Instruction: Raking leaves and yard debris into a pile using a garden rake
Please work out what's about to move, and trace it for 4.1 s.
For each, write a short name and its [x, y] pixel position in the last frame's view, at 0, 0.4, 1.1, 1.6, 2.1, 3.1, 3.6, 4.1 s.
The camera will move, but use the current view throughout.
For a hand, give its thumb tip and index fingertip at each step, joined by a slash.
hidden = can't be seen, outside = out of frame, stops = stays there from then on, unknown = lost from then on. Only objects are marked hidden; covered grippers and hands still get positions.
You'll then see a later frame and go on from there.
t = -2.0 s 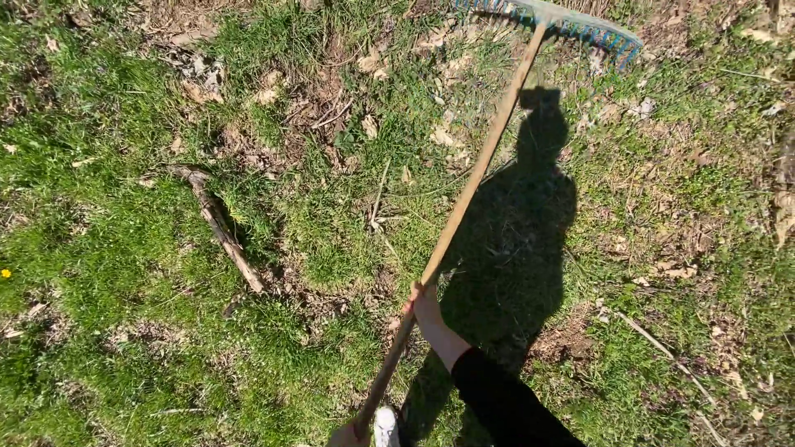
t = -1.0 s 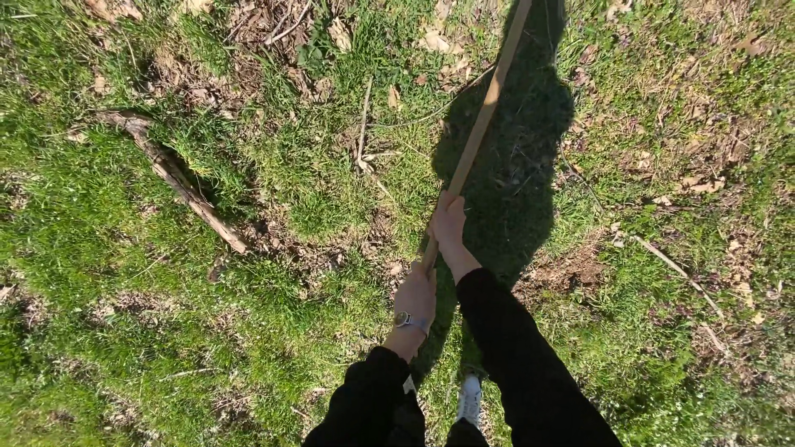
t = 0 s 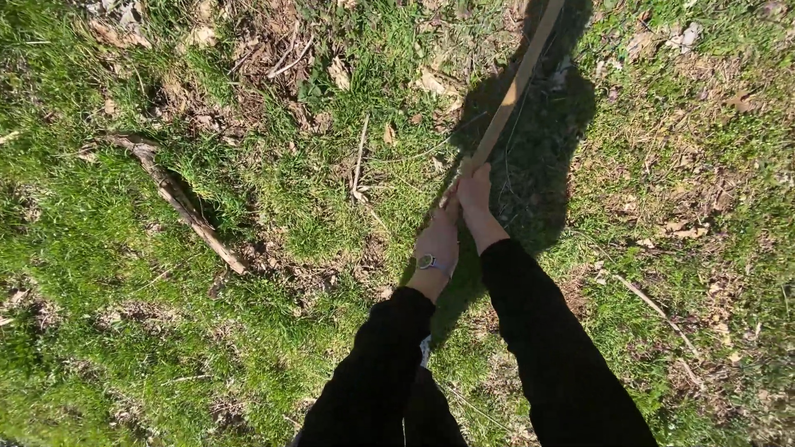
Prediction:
wooden-handled garden rake with blue tines: [504, 112] [471, 148] [431, 179] [437, 180] [418, 218] [446, 185] [433, 212] [524, 151]
pile of dry leaves and twigs: [503, 60] [498, 71] [484, 116] [476, 126] [459, 162] [467, 143] [451, 166] [459, 172]
left hand: [452, 232]/[440, 221] [394, 311]/[385, 300] [327, 366]/[321, 367] [362, 333]/[353, 332] [327, 408]/[319, 407] [382, 322]/[374, 311] [338, 389]/[328, 390] [458, 240]/[452, 217]
right hand: [468, 160]/[489, 164] [430, 204]/[441, 208] [378, 255]/[382, 259] [396, 247]/[402, 251] [368, 318]/[365, 312] [395, 260]/[416, 266] [356, 322]/[363, 322] [489, 180]/[503, 184]

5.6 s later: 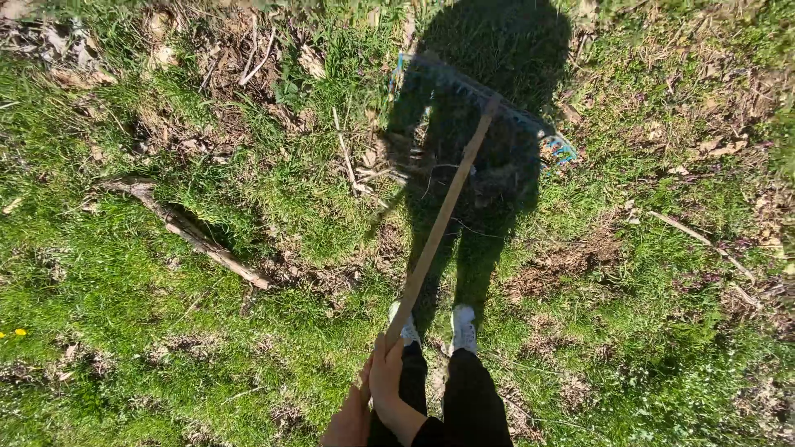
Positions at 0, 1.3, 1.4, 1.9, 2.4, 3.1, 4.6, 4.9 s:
wooden-handled garden rake with blue tines: [452, 196] [607, 27] [607, 43] [572, 119] [640, 27] [603, 75] [627, 101] [605, 122]
pile of dry leaves and twigs: [460, 168] [504, 149] [504, 149] [504, 149] [504, 149] [504, 149] [597, 84] [604, 91]
left hand: [370, 405]/[360, 397] [583, 128]/[575, 115] [576, 161]/[566, 148] [534, 291]/[522, 272] [593, 142]/[578, 120] [540, 248]/[531, 237] [564, 251]/[550, 228] [530, 323]/[522, 309]
right hand: [379, 335]/[380, 345] [588, 45]/[584, 51] [580, 76]/[584, 80] [542, 220]/[542, 220] [617, 54]/[619, 53] [560, 173]/[558, 173] [582, 178]/[589, 183] [549, 249]/[547, 257]

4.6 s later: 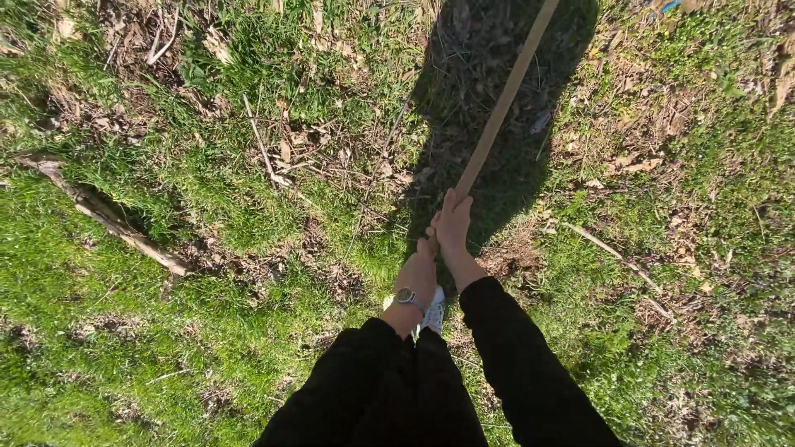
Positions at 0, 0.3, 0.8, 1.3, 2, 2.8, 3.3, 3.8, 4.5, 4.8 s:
wooden-handled garden rake with blue tines: [497, 119] [477, 139] [481, 132] [453, 102] [424, 179] [501, 95] [475, 143] [450, 188] [403, 133] [396, 163]
pile of dry leaves and twigs: [466, 99] [469, 108] [468, 117] [455, 121] [443, 140] [449, 130] [457, 127] [457, 139] [436, 138] [436, 138]
left hand: [429, 266]/[419, 242] [394, 334]/[389, 319] [385, 343]/[380, 338] [418, 228]/[404, 204] [367, 383]/[363, 383] [440, 229]/[431, 204] [401, 332]/[390, 319] [367, 377]/[360, 376] [375, 268]/[375, 266] [368, 348]/[360, 334]
right hand: [450, 194]/[468, 197] [411, 263]/[412, 271] [401, 276]/[400, 284] [432, 154]/[423, 151] [374, 323]/[375, 323] [477, 176]/[463, 169] [412, 264]/[415, 270] [381, 316]/[386, 315] [376, 203]/[396, 195] [367, 286]/[377, 281]

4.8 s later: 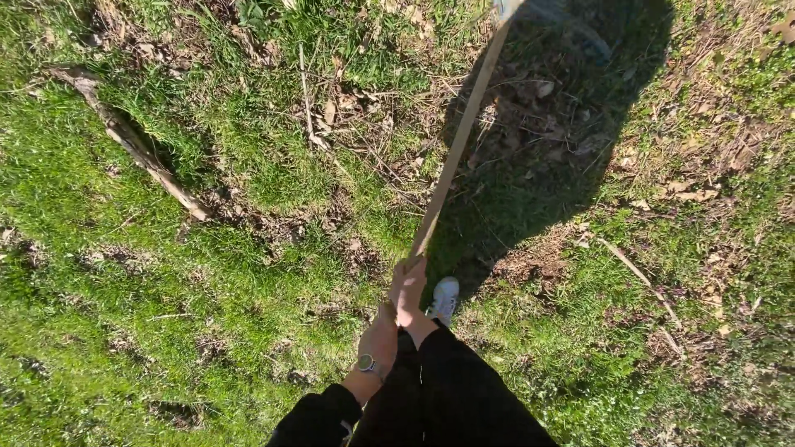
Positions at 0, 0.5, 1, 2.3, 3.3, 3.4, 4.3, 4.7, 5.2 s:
wooden-handled garden rake with blue tines: [460, 143] [490, 134] [496, 111] [578, 121] [588, 169] [610, 168] outside [733, 127] [647, 240]
left hand: [394, 327]/[388, 311] [397, 329]/[393, 323] [420, 245]/[418, 233] [467, 254]/[463, 229] [427, 335]/[425, 323] [448, 319]/[446, 306] [696, 205]/[681, 190] [640, 301]/[632, 280] [579, 420]/[568, 410]
right hand: [405, 263]/[415, 261] [409, 265]/[416, 274] [442, 181]/[447, 181] [497, 197]/[518, 196] [456, 282]/[463, 285] [479, 269]/[493, 266] [728, 132]/[744, 136] [649, 230]/[656, 226] [582, 364]/[587, 367]

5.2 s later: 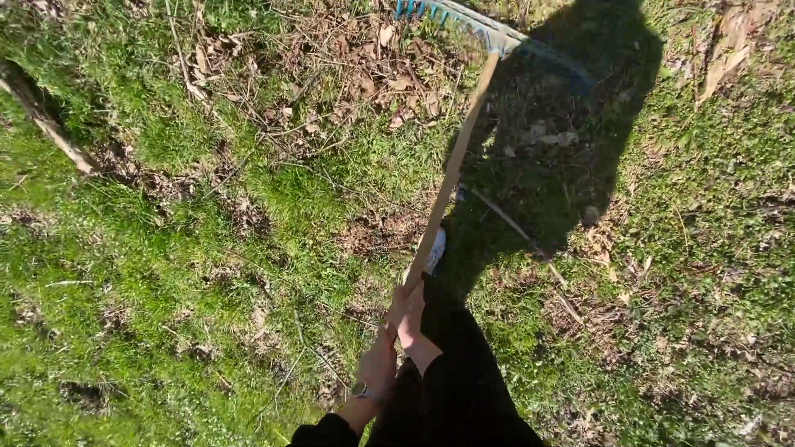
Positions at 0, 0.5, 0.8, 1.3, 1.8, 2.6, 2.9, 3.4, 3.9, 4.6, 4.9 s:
wooden-handled garden rake with blue tines: [457, 155] [443, 166] [437, 166] [465, 163] [443, 191] [420, 222] [418, 217] [387, 250] [345, 195] [346, 253] [367, 252]
pile of dry leaves and twigs: [360, 72] [360, 72] [360, 72] [360, 72] [360, 72] [360, 72] [360, 72] [333, 190] [293, 170] [289, 177] [316, 196]
left hand: [392, 345]/[387, 337] [405, 296]/[403, 293] [399, 317]/[394, 302] [418, 334]/[411, 320] [397, 323]/[390, 308] [379, 320]/[376, 301] [374, 331]/[371, 314] [324, 419]/[324, 415] [335, 250]/[324, 241] [310, 397]/[302, 379] [312, 418]/[309, 412]
right hand: [400, 287]/[405, 291] [407, 237]/[414, 236] [401, 253]/[407, 256] [419, 269]/[425, 264] [402, 274]/[404, 270] [387, 266]/[395, 262] [381, 279]/[387, 278] [327, 372]/[334, 375] [338, 238]/[329, 234] [315, 330]/[329, 322] [319, 348]/[328, 351]

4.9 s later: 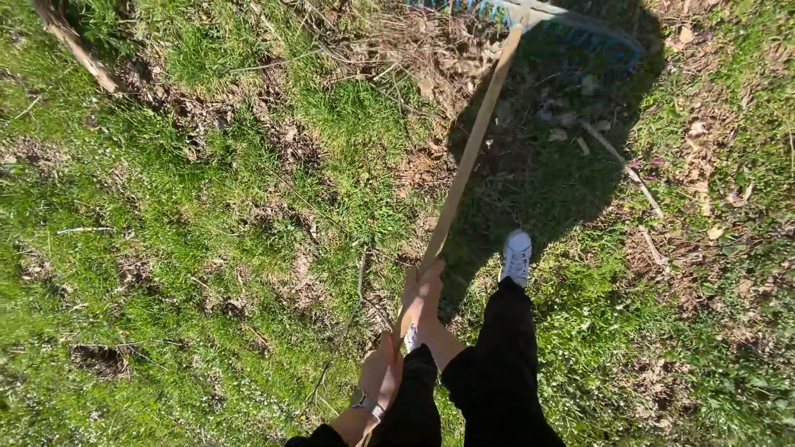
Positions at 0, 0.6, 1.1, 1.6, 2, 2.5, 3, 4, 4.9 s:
wooden-handled garden rake with blue tines: [471, 151] [469, 110] [462, 174] [585, 131] [577, 145] [534, 203] [623, 124] outside [756, 40]
pile of dry leaves and twigs: [429, 65] [419, 54] [453, 63] [475, 64] [475, 64] [451, 74] [427, 61] stops
left hand: [399, 348]/[393, 341] [439, 210]/[430, 198] [396, 355]/[386, 343] [509, 244]/[496, 219] [486, 279]/[477, 257] [423, 374]/[418, 355] [543, 244]/[534, 231] [729, 208]/[710, 190] [670, 208]/[659, 206]
right hand: [414, 264]/[424, 266] [448, 141]/[464, 135] [413, 287]/[418, 291] [540, 171]/[562, 174] [513, 216]/[531, 217] [451, 315]/[460, 309] [572, 176]/[583, 172] [775, 110]/[782, 119] [745, 92]/[771, 101]

